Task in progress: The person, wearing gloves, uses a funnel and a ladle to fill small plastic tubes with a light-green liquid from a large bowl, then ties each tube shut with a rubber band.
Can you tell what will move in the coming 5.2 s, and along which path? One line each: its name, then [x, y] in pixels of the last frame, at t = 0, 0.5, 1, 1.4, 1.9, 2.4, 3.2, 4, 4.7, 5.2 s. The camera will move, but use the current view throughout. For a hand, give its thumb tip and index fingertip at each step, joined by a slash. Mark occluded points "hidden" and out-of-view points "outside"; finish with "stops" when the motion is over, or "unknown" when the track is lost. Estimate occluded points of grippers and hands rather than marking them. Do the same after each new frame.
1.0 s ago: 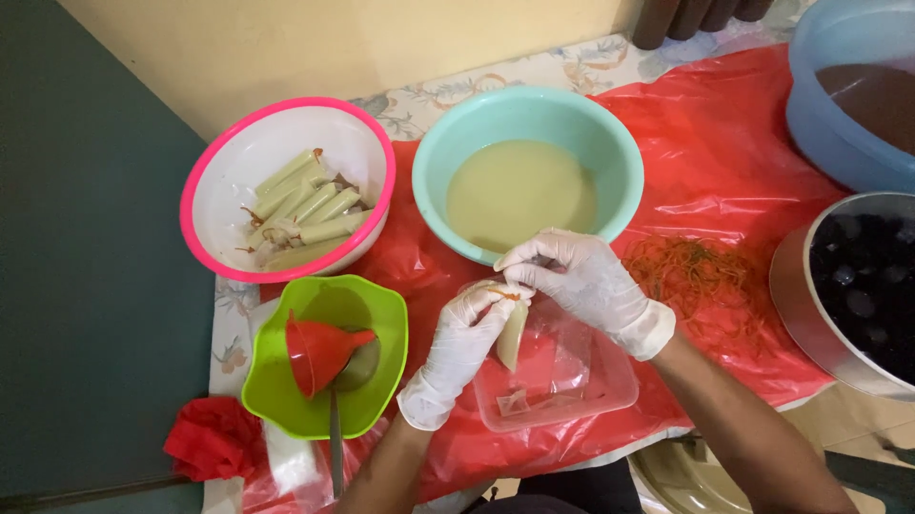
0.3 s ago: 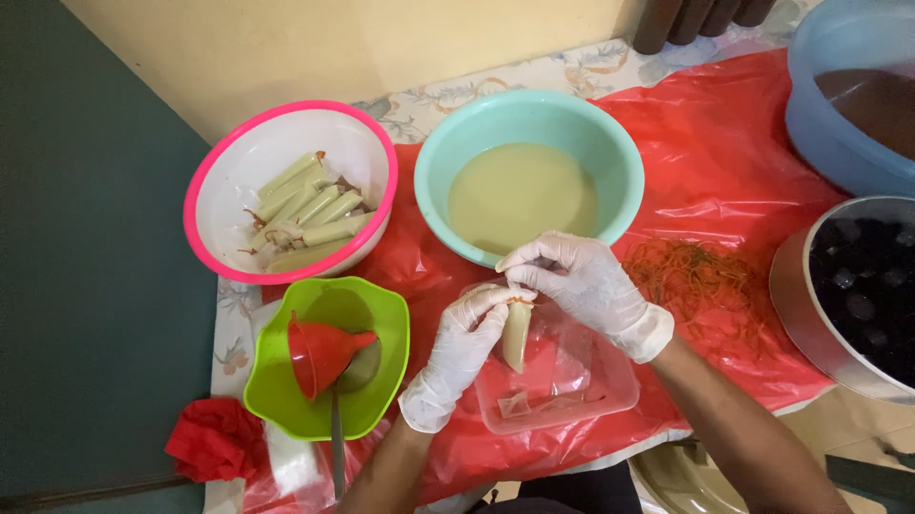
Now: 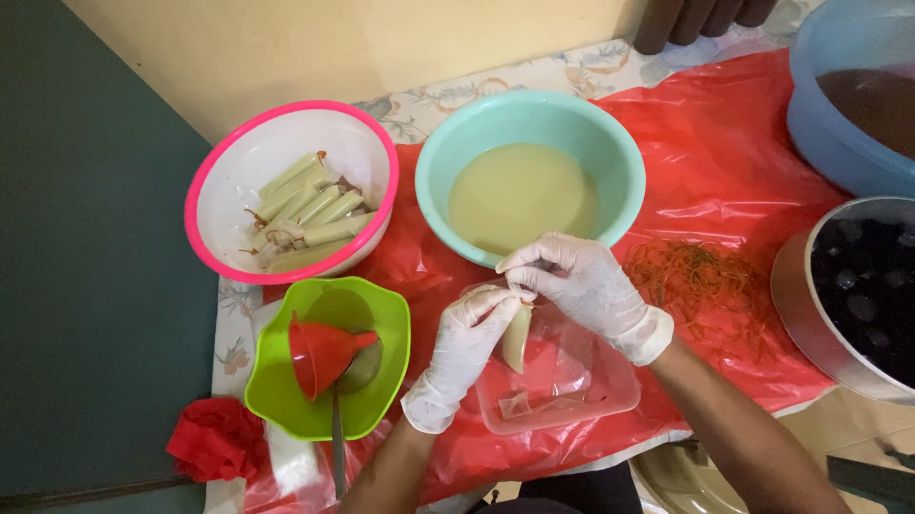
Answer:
left hand: [523, 303]/[526, 295] [525, 304]/[526, 301] [522, 306]/[522, 300] [528, 315]/[524, 312] [532, 316]/[530, 305] [538, 319]/[533, 310] [510, 304]/[511, 300] [510, 304]/[509, 298] [514, 306]/[513, 299] [527, 310]/[522, 297]
right hand: [508, 277]/[507, 270] [554, 293]/[547, 273] [532, 318]/[526, 310] [527, 313]/[520, 308] [542, 304]/[538, 296] [543, 302]/[539, 296] [532, 328]/[537, 319] [515, 317]/[520, 304] [527, 316]/[527, 315] [529, 298]/[529, 300]

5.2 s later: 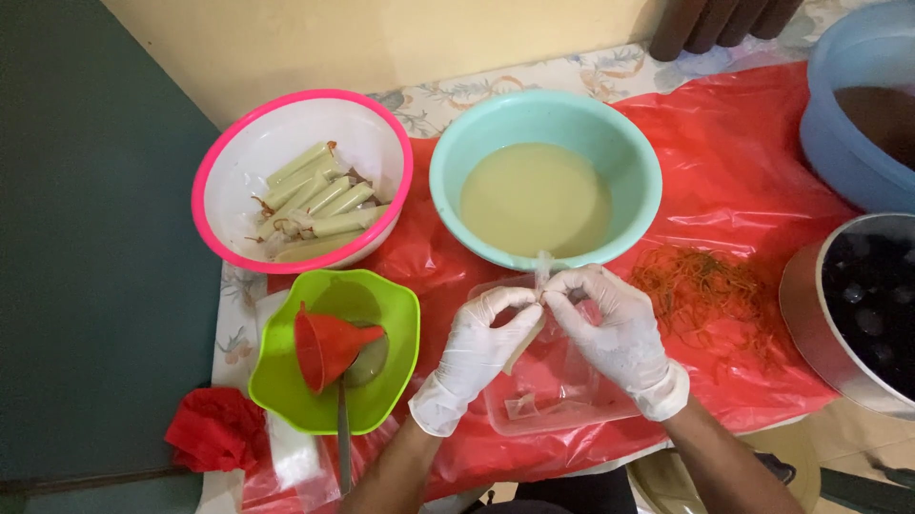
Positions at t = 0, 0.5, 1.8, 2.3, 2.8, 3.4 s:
orange rubber band: [542, 297] [538, 300] [531, 313] [545, 306] [540, 309] [554, 304]
left hand: [543, 309]/[538, 295] [532, 302]/[532, 297] [525, 305]/[530, 309] [542, 319]/[543, 309] [544, 314]/[544, 313] [555, 330]/[552, 330]
right hand: [547, 296]/[548, 299] [548, 300]/[547, 300] [539, 304]/[538, 299] [549, 298]/[547, 287] [564, 301]/[554, 277] [576, 281]/[568, 284]

